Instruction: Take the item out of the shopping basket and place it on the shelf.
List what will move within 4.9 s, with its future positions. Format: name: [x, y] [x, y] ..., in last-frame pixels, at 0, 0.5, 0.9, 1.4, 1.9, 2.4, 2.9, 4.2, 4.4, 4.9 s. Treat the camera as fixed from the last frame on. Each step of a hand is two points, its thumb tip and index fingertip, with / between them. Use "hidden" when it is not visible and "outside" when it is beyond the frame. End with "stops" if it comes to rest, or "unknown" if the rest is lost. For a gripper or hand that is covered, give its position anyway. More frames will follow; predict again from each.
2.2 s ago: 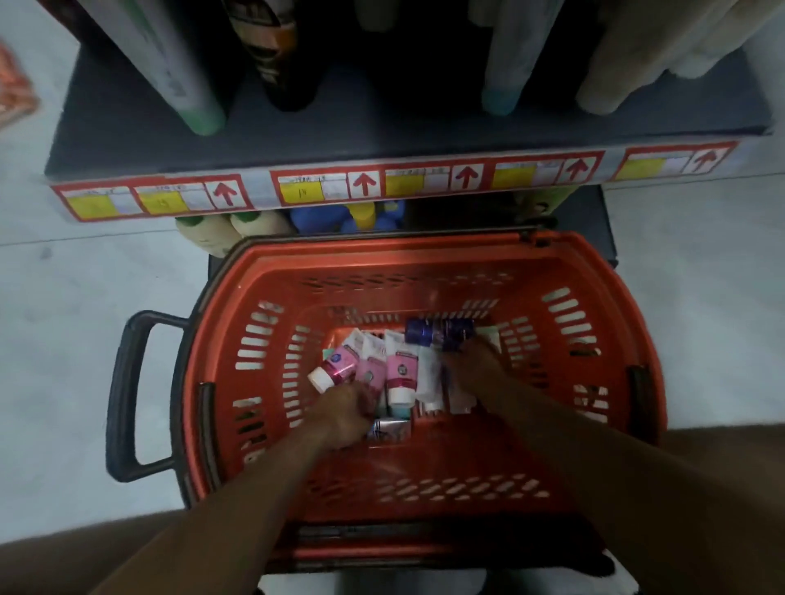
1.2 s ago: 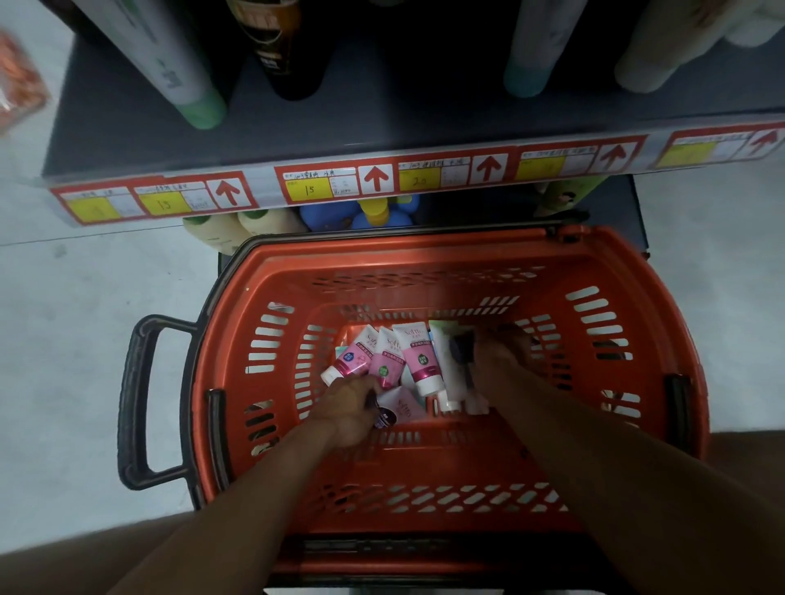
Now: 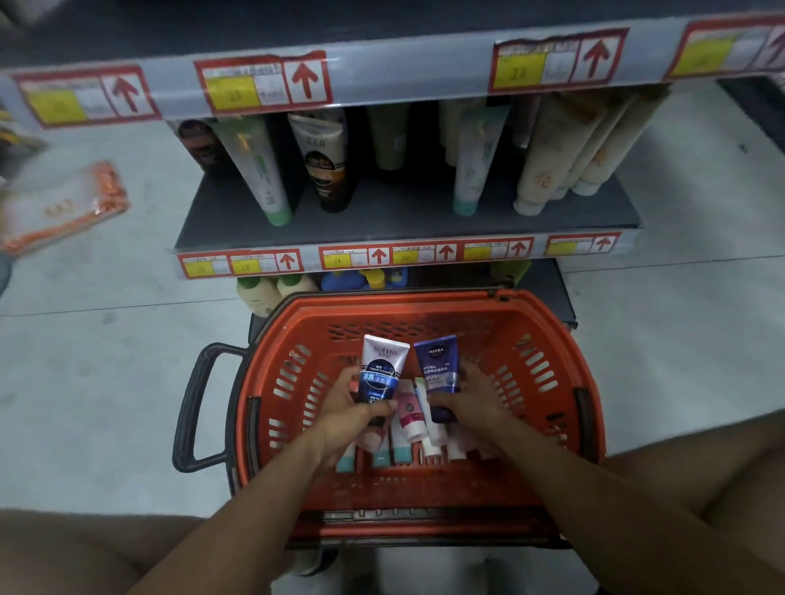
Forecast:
silver and black Softto tube: [379, 374] [356, 328] [331, 264] [279, 166] outside outside outside outside outside outside
blue Nivea Men tube: [439, 374] [441, 326] [434, 262] [393, 134] outside outside outside outside outside outside
left hand: [396, 411]/[379, 378] [385, 380]/[351, 346] [359, 340]/[302, 285] [301, 245]/[214, 161] [159, 32]/outside outside outside outside outside outside
right hand: [428, 407]/[437, 375] [433, 377]/[454, 333] [419, 336]/[455, 267] [358, 225]/[411, 133] [215, 19]/outside outside outside outside outside outside

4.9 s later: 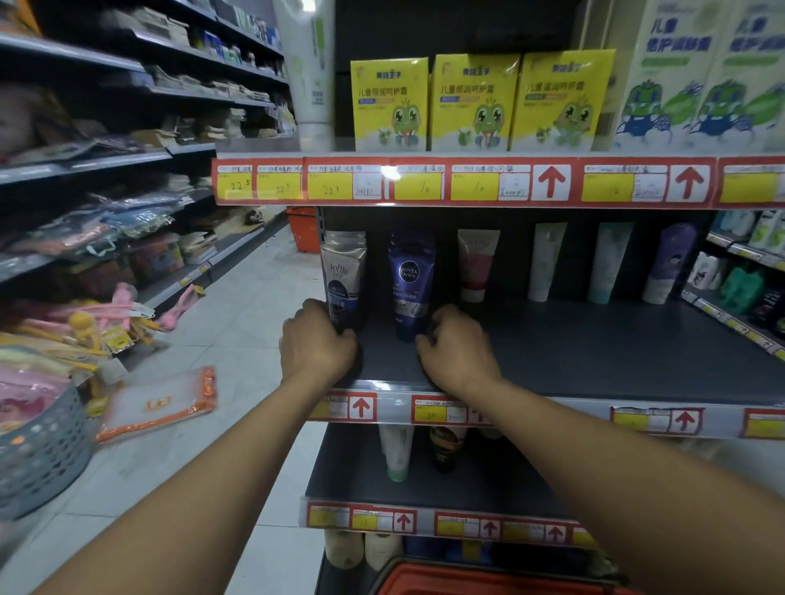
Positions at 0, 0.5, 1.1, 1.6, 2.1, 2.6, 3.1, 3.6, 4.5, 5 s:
pink Softto tube with blue badge: outside outside outside outside outside outside outside outside outside [575, 551]
white and pale green tube: outside outside outside outside outside outside outside outside outside [736, 591]
left hand: [349, 329]/[325, 312] [412, 373]/[395, 344] [555, 485]/[537, 439] outside/[549, 581] outside outside outside outside outside outside/[556, 565]
right hand: [420, 338]/[433, 325] [496, 367]/[503, 350] [618, 471]/[623, 451] outside/[635, 594] outside outside outside outside outside outside/[711, 563]

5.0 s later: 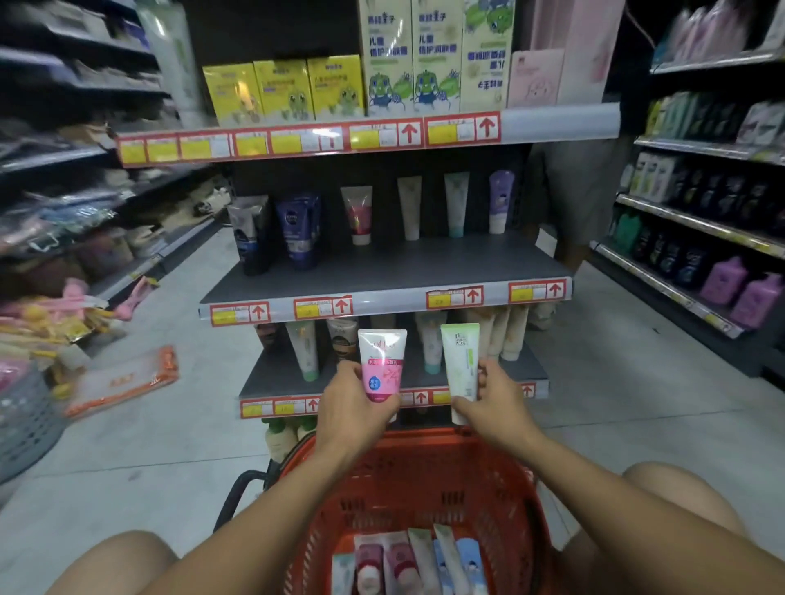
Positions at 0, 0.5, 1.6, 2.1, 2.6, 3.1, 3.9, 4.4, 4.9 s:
pink Softto tube with blue badge: [381, 366] [373, 285] [360, 238] [360, 220] stops
white and pale green tube: [461, 367] [446, 284] [426, 231] [421, 214] [412, 208] stops
left hand: [403, 395]/[369, 373] [393, 310]/[358, 289] [378, 260]/[350, 256] [378, 245]/[355, 241] [376, 235]/[354, 236] [373, 234]/[353, 235] [369, 250]/[348, 242] [367, 256]/[353, 244] [370, 290]/[360, 275]
right hand: [448, 403]/[466, 366] [436, 317]/[453, 280] [419, 268]/[435, 256] [410, 242]/[428, 240] [404, 239]/[422, 231] [406, 237]/[421, 236] [410, 244]/[424, 247] [424, 259]/[438, 248] [430, 291]/[435, 281]

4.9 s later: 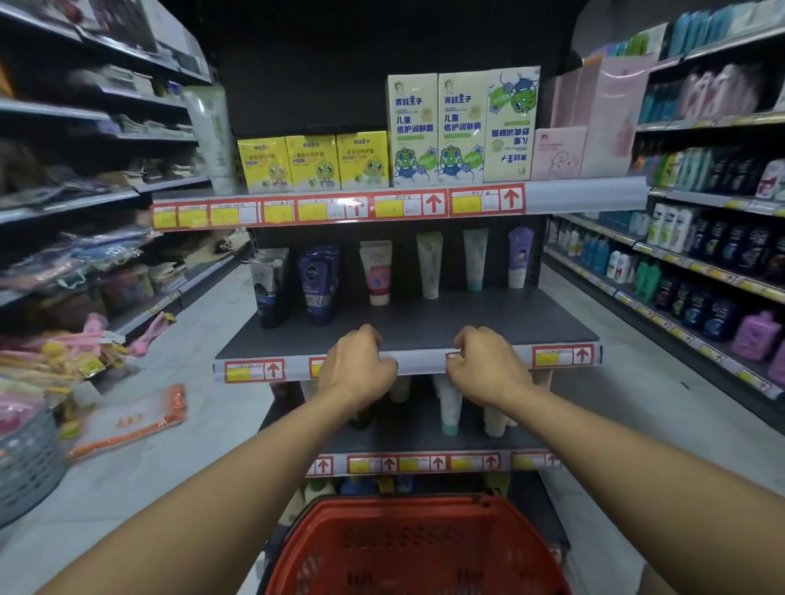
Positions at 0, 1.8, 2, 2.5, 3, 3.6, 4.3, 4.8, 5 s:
pink Softto tube with green badge: hidden outside outside outside [375, 569] [384, 496] [392, 331] [378, 298] [378, 299]
white and pale green tube: hidden outside outside outside [456, 568] [472, 487] [474, 329] [452, 294] [448, 292]
left hand: [390, 355]/[379, 339] outside outside outside outside/[358, 586] [405, 525]/[369, 501] [412, 360]/[375, 335] [396, 321]/[361, 304] [397, 322]/[361, 304]
right hand: [452, 358]/[457, 346] outside outside outside outside [467, 520]/[491, 506] [458, 360]/[486, 343] [441, 317]/[465, 305] [435, 316]/[459, 305]

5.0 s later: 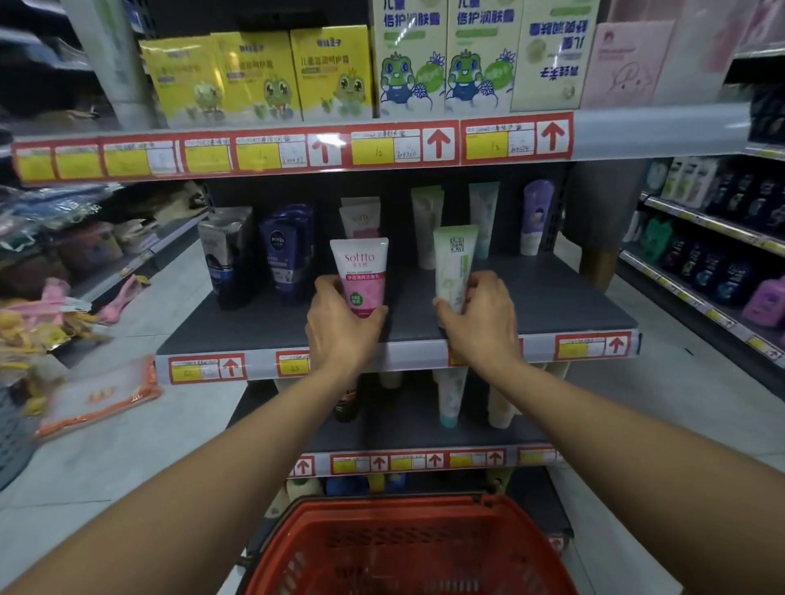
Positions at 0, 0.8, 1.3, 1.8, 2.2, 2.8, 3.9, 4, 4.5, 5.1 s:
pink Softto tube with green badge: [362, 277] [360, 248] [362, 242] [362, 243] [362, 245] [363, 252] stops
white and pale green tube: [454, 269] [436, 239] [431, 232] [431, 232] [431, 235] [429, 243] stops
left hand: [387, 307]/[341, 283] [381, 278]/[345, 270] [384, 276]/[345, 261] [381, 272]/[348, 265] [382, 281]/[340, 269] [385, 306]/[362, 293] [371, 484]/[359, 453] [372, 503]/[361, 476] [380, 567]/[372, 552] outside
right hand: [435, 299]/[466, 283] [422, 273]/[445, 263] [417, 268]/[442, 256] [422, 268]/[441, 261] [418, 279]/[441, 266] [441, 298]/[449, 281] [438, 480]/[440, 471] [445, 496]/[444, 492] [451, 575]/[451, 589] outside

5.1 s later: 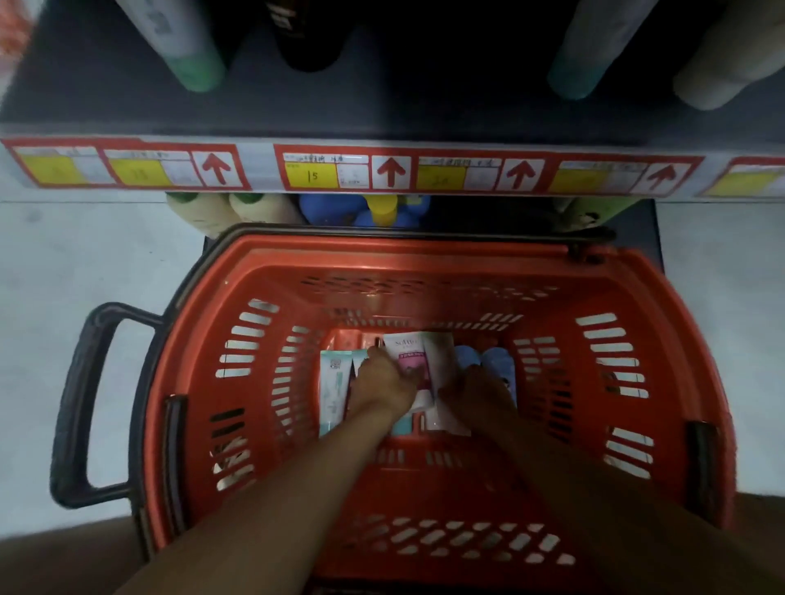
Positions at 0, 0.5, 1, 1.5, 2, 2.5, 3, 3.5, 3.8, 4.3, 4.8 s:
pink Softto tube with green badge: [411, 366] [408, 363] [408, 369] [397, 377] [453, 339] hidden hidden hidden hidden hidden hidden
white and pale green tube: [442, 363] [442, 361] [473, 362] [539, 373] outside hidden hidden hidden hidden hidden hidden
left hand: [419, 366]/[385, 360] [428, 382]/[386, 373] [446, 397]/[404, 382] [444, 419]/[380, 388] [557, 430]/[377, 306] unknown
right hand: [444, 382]/[458, 376] [430, 386]/[449, 361] [467, 408]/[477, 388] [498, 445]/[541, 412] [728, 489]/outside unknown

